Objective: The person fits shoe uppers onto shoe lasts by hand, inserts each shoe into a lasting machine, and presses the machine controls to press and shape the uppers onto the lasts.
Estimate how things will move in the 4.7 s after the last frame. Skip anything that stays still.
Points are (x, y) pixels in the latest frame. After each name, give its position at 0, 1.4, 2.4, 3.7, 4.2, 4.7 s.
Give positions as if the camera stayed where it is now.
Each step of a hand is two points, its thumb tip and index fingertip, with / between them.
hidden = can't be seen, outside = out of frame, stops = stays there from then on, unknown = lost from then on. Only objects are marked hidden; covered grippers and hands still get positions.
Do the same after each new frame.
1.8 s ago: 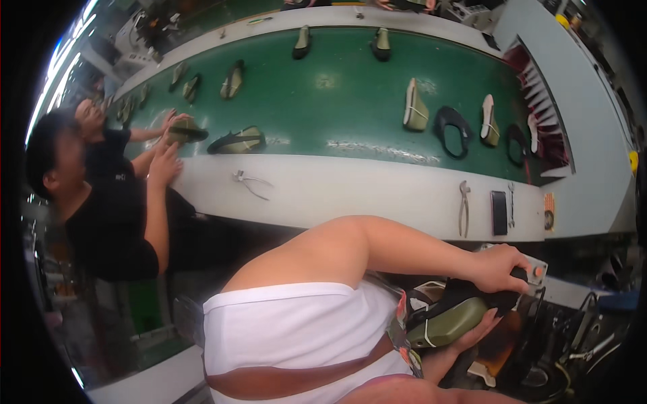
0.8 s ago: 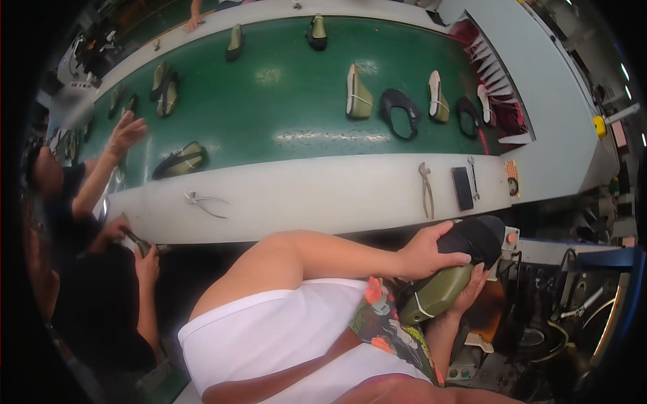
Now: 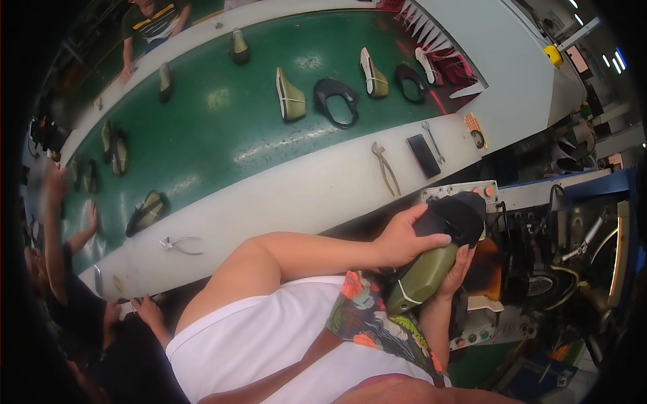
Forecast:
green last with black shoe upper: (437, 255) (432, 231) (414, 196) (417, 193) stops
left hand: (447, 240)/(445, 220) (434, 216)/(431, 192) (411, 172)/(404, 157) (417, 172)/(409, 158) stops
right hand: (468, 247)/(463, 225) (469, 218)/(449, 205) (452, 178)/(421, 165) stops

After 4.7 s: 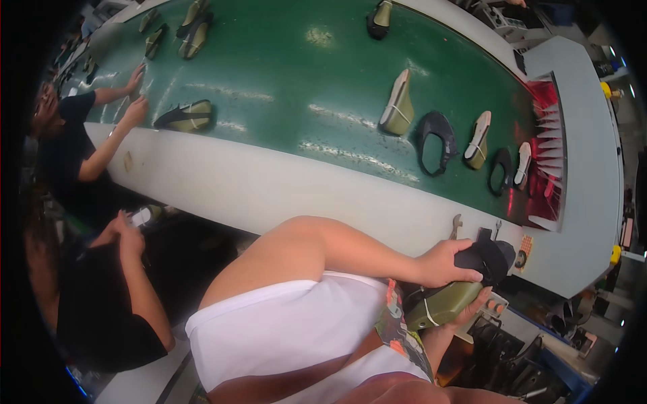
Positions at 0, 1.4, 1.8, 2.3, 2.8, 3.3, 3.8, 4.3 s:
green last with black shoe upper: (460, 289) (462, 291) (467, 305) (449, 332) (429, 377) (459, 373) (458, 375) (470, 380)
left hand: (478, 279)/(477, 260) (478, 286)/(482, 268) (483, 298)/(488, 281) (465, 330)/(468, 323) (449, 380)/(454, 375) (481, 382)/(481, 357) (474, 378)/(475, 372) (488, 384)/(484, 378)
right hand: (493, 293)/(478, 263) (485, 299)/(475, 274) (485, 313)/(494, 294) (462, 344)/(463, 340) (440, 392)/(443, 386) (474, 389)/(472, 379) (466, 391)/(467, 383) (480, 398)/(476, 386)

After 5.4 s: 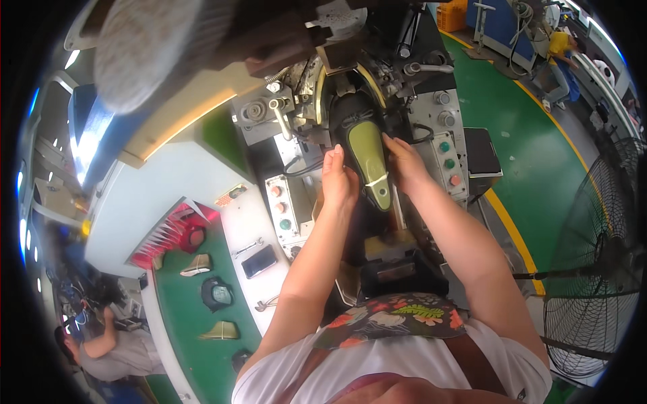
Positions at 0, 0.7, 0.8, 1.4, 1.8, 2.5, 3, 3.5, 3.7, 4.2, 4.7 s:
left hand: (336, 143)/(340, 152) (331, 149)/(341, 150) (328, 149)/(339, 151) (330, 148)/(341, 153) (325, 152)/(337, 155) (323, 165)/(332, 162) (304, 267)/(284, 257) (292, 206)/(275, 191) (297, 205)/(277, 196) (377, 272)/(376, 260) (286, 370)/(274, 363)
right hand: (388, 134)/(376, 138) (384, 135)/(376, 139) (380, 136)/(373, 141) (385, 136)/(376, 147) (381, 141)/(375, 152) (381, 141)/(376, 150) (431, 182)/(427, 181) (426, 163)/(441, 141) (427, 165)/(441, 145) (371, 191)/(365, 188) (313, 311)/(311, 309)

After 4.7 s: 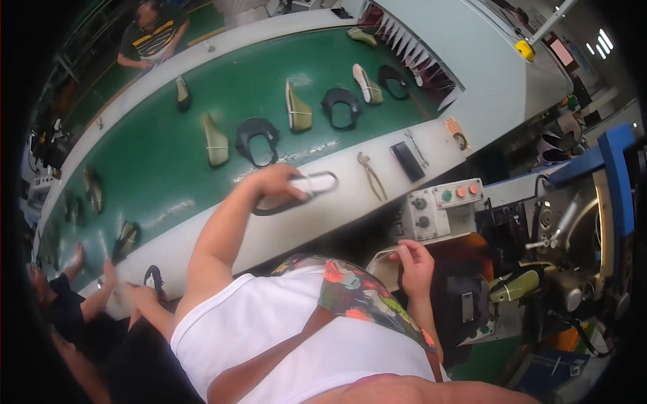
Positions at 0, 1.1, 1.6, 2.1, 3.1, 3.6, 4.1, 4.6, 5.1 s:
green shoe last: (215, 141) hidden hidden (229, 125) (421, 248) (432, 267) (422, 225) (440, 300) (505, 331)
black shoe upper: (257, 140) (257, 140) hidden hidden (406, 202) (423, 206) (415, 192) (453, 271) (469, 331)
black lasted shoe with white insole: (298, 191) hidden hidden hidden (163, 175) (163, 175) (163, 175) (163, 175) hidden
right hand: (401, 249)/(399, 244) (253, 182)/(256, 180) (251, 166)/(253, 178) (245, 175)/(248, 174) (427, 258)/(415, 239) (436, 263)/(427, 248) (430, 252)/(428, 234) (457, 284)/(455, 271) (483, 324)/(471, 304)

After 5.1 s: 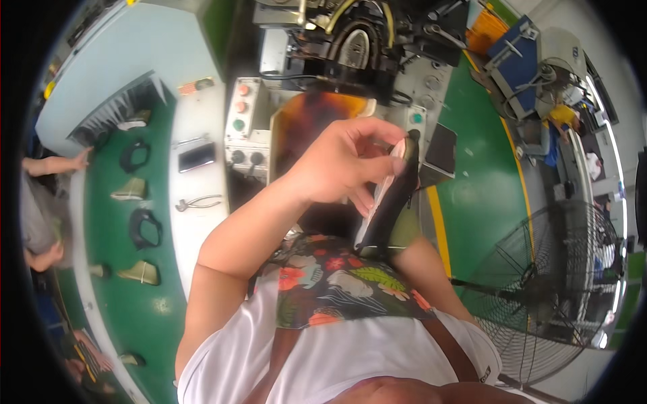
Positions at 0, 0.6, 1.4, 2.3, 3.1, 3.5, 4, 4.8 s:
green shoe last: (396, 207) (357, 206) (360, 116) (369, 74) (367, 69) (369, 73) (362, 77) (362, 78)
black shoe upper: (399, 187) (348, 145) (365, 73) (369, 40) (371, 35) (372, 37) (368, 40) (367, 40)
left hand: (402, 159)/(406, 144) (364, 122)/(355, 121) (344, 71)/(335, 80) (351, 52)/(346, 58) (354, 44)/(345, 55) (334, 63)/(336, 67) (328, 67)/(337, 71) (328, 65)/(336, 74)
right hand: (402, 159)/(364, 163) (359, 170)/(351, 144) (374, 72)/(362, 79) (381, 52)/(367, 60) (383, 46)/(368, 58) (381, 75)/(373, 74) (380, 77)/(370, 79) (382, 79)/(370, 81)

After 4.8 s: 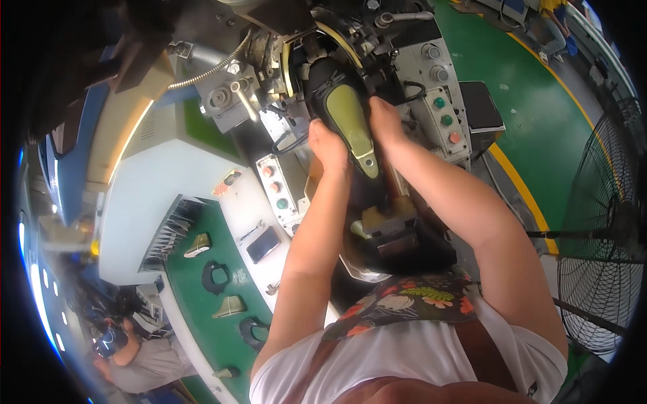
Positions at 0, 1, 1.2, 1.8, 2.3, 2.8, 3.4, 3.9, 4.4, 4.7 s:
green last with black shoe upper: (359, 229) hidden hidden hidden hidden (357, 235) (336, 262) (326, 321) (313, 326) (300, 353)
left hand: (318, 120)/(331, 123) (315, 123)/(329, 121) (291, 147)/(293, 145) (296, 186)/(269, 175) (322, 243)/(291, 240) (375, 243)/(370, 241) (363, 258)/(360, 249) (322, 309)/(331, 284) (353, 310)/(318, 281) (357, 325)/(321, 286)
right hand: (374, 99)/(365, 107) (368, 100)/(362, 109) (385, 119)/(382, 114) (387, 171)/(389, 156) (388, 168)/(391, 159) (395, 163)/(397, 158) (377, 202)/(373, 188) (323, 284)/(320, 277) (312, 258)/(301, 267) (307, 293)/(289, 290)

